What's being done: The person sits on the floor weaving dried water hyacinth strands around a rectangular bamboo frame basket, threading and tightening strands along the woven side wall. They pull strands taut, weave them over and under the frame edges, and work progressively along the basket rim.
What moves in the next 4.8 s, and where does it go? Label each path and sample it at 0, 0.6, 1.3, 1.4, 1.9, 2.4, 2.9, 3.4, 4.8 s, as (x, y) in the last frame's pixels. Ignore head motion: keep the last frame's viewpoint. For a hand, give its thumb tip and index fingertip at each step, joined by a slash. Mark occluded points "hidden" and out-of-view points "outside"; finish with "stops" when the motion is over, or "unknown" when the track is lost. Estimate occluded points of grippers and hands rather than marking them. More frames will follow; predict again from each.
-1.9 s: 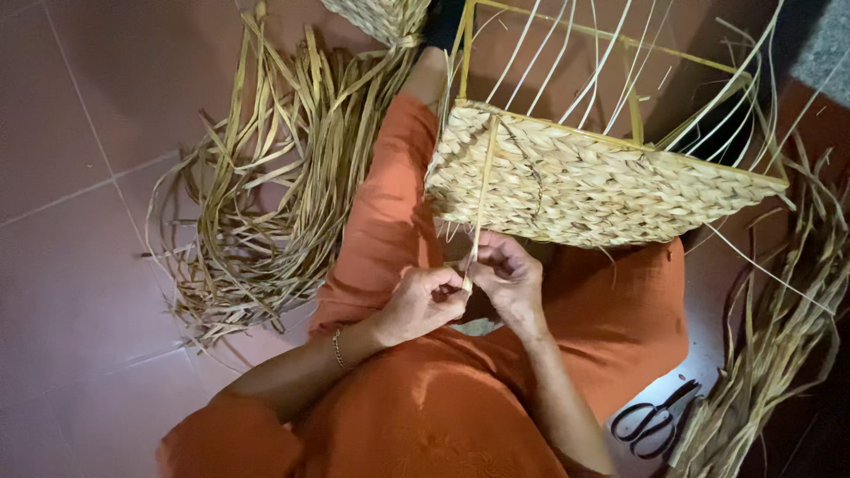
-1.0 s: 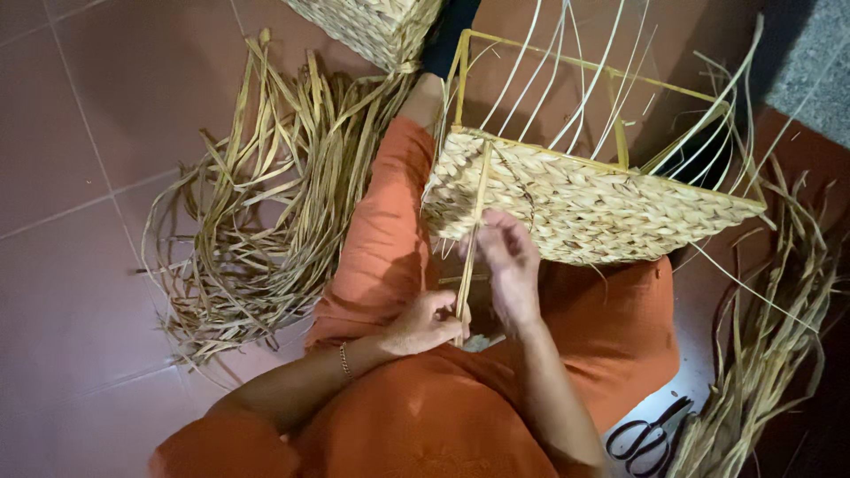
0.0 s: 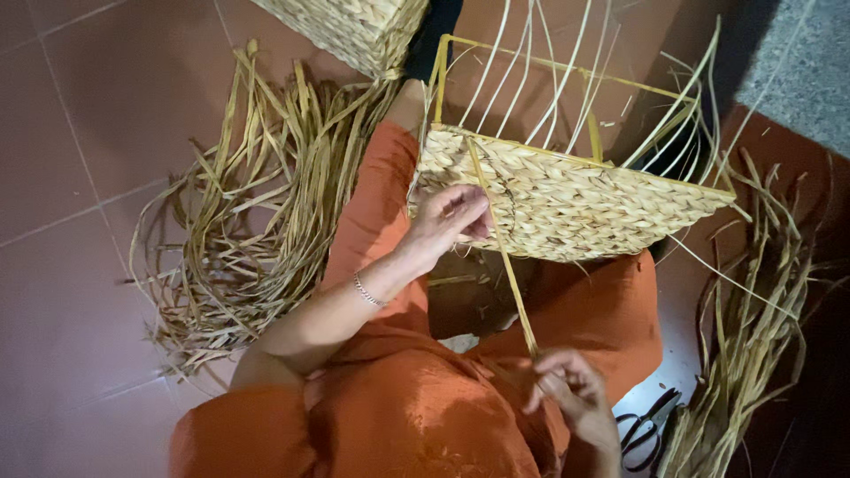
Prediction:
dried water hyacinth strand: (511, 279) (570, 317) (502, 271) (500, 267) (504, 222) (483, 200) (458, 199) (481, 216) (542, 258)
left hand: (483, 202)/(489, 208) (457, 180)/(466, 178) (476, 103)/(488, 85) (477, 109)/(492, 85) (475, 107)/(490, 104) (480, 102)/(499, 93) (488, 142)/(497, 135) (489, 155)/(501, 145) (469, 132)/(498, 133)
right hand: (546, 377)/(539, 367) (680, 373)/(686, 346) (511, 184)/(502, 200) (508, 166)/(505, 192) (527, 137)/(497, 158) (481, 186)/(495, 161) (479, 180)/(489, 149) (485, 185)/(499, 163) (594, 358)/(609, 359)

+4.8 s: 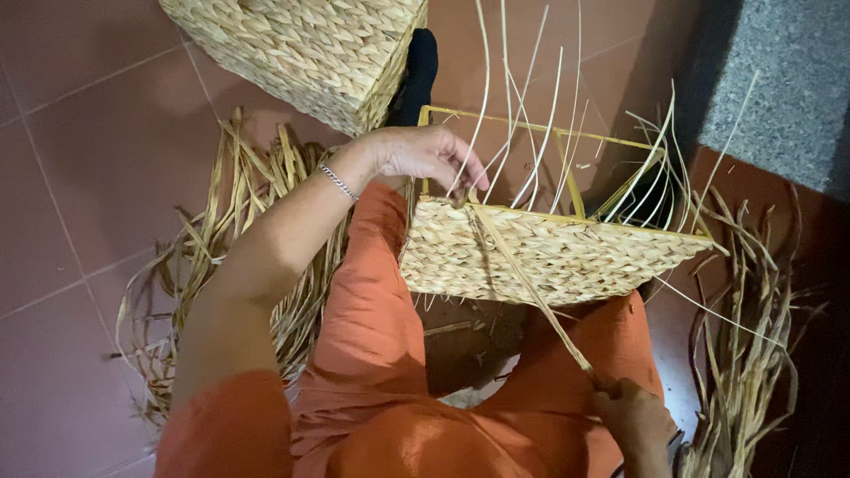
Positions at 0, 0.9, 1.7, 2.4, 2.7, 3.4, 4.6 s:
dried water hyacinth strand: (534, 295) (510, 249) (534, 313) (590, 305) (544, 363) (508, 302) (477, 262)
left hand: (453, 190)/(481, 189) (483, 190)/(480, 196) (460, 146)/(481, 161) (512, 188)/(506, 183) (504, 183)/(504, 172) (470, 181)/(496, 172) (473, 201)/(482, 188)
right hand: (596, 395)/(610, 395) (517, 256)/(529, 265) (595, 399)/(583, 390) (785, 444)/(773, 432) (621, 361)/(601, 353) (510, 203)/(498, 228) (482, 247)/(487, 218)

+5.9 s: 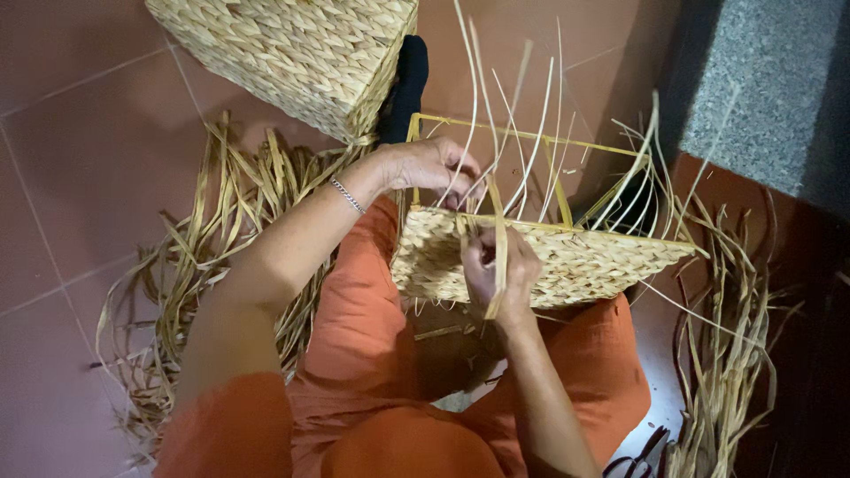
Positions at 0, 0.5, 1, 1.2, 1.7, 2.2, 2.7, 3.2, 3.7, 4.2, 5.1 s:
dried water hyacinth strand: (501, 259) (482, 261) (505, 282) (481, 261) (500, 253) (513, 260) (591, 286) (573, 313) (493, 278) (490, 276) (501, 207)
left hand: (475, 196)/(480, 197) (465, 204)/(483, 196) (443, 193)/(474, 185) (443, 230)/(481, 183) (459, 223)/(473, 180) (461, 211)/(460, 205) (444, 185)/(478, 160) (481, 174)/(490, 169) (470, 191)/(493, 150) (466, 188)/(489, 157) (478, 163)/(478, 159)
right hand: (475, 233)/(480, 236) (487, 308)/(499, 315) (558, 344)/(560, 344) (505, 303)/(517, 280) (510, 270)/(518, 271) (536, 293)/(545, 298) (661, 346)/(662, 345) (670, 318)/(653, 318) (498, 293)/(485, 292) (495, 294)/(481, 290) (508, 226)/(502, 222)

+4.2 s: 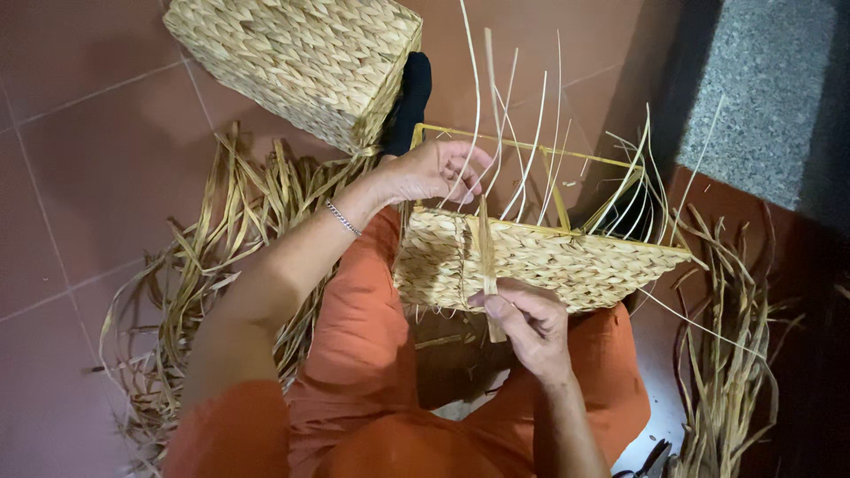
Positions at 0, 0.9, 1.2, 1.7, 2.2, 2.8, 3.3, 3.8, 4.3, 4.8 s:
dried water hyacinth strand: (490, 285) (501, 218) (478, 207) (473, 209) (483, 218) (496, 257) (514, 277) (507, 251) (512, 264) (509, 274)
left hand: (467, 199)/(489, 168) (479, 175)/(479, 170) (469, 209)/(479, 192) (472, 217)/(481, 211) (475, 217)/(493, 207) (478, 209)/(494, 207) (476, 208)/(499, 209) (478, 216)/(498, 210) (495, 203)/(494, 209) (491, 216)/(495, 214)
right hand: (494, 303)/(481, 299) (508, 237)/(502, 232) (487, 251)/(489, 224) (479, 259)/(484, 225) (488, 239)/(497, 232) (528, 301)/(539, 306) (549, 356)/(561, 353) (506, 269)/(524, 258) (524, 282)/(534, 287) (525, 304)/(536, 296)

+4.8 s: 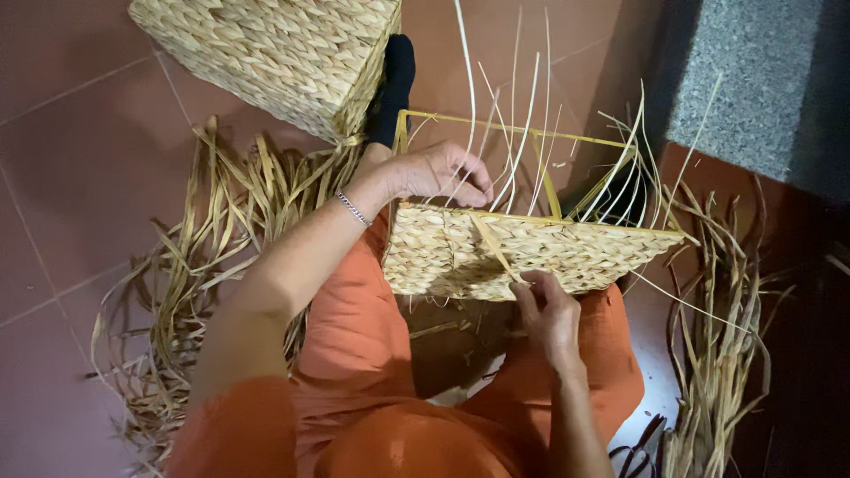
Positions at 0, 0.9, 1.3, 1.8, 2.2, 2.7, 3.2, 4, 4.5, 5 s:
dried water hyacinth strand: (502, 259) (582, 292) (571, 303) (526, 288) (520, 256) (490, 222) (477, 219) (476, 212) (487, 233) (474, 279)
left hand: (481, 201)/(484, 199) (486, 170)/(492, 177) (490, 192)/(493, 174) (484, 193)/(498, 151) (487, 192)/(504, 177) (485, 176)/(488, 165) (477, 200)/(477, 186) (471, 202)/(482, 185) (477, 187)/(484, 184) (458, 189)/(481, 186)
right hand: (519, 288)/(529, 280) (612, 328)/(603, 326) (656, 342)/(638, 333) (547, 261)/(529, 275) (531, 231)/(514, 249) (482, 240)/(481, 238) (479, 245)/(484, 221) (481, 224)/(487, 217) (484, 274)/(481, 276) (473, 361)/(482, 357)

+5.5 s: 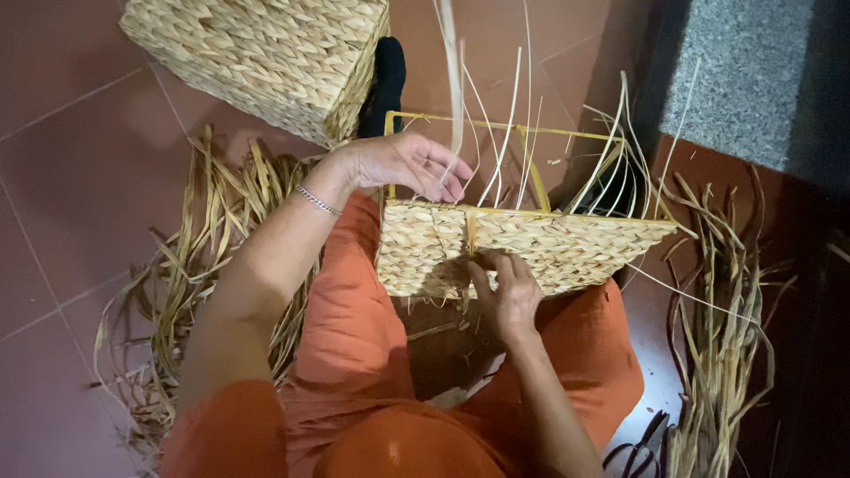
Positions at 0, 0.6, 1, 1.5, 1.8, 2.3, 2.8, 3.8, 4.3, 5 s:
dried water hyacinth strand: (470, 252) (495, 250) (526, 277) (630, 299) (526, 298) (500, 270) (486, 231) (463, 241) (470, 245) (476, 246)
left hand: (441, 198)/(467, 176) (460, 211)/(462, 206) (461, 212)/(461, 204) (444, 166)/(459, 155) (474, 181)/(486, 156) (462, 190)/(479, 182) (476, 162)/(485, 161) (474, 203)/(484, 189) (474, 207)/(479, 198) (472, 206)/(485, 199)
right hand: (473, 265)/(484, 258) (502, 270)/(511, 271) (549, 283)/(542, 282) (678, 313)/(658, 320) (539, 277)/(526, 283) (500, 214)/(487, 236) (496, 231)/(489, 224) (493, 245)/(489, 214) (486, 249)/(488, 215) (479, 219)/(493, 220)

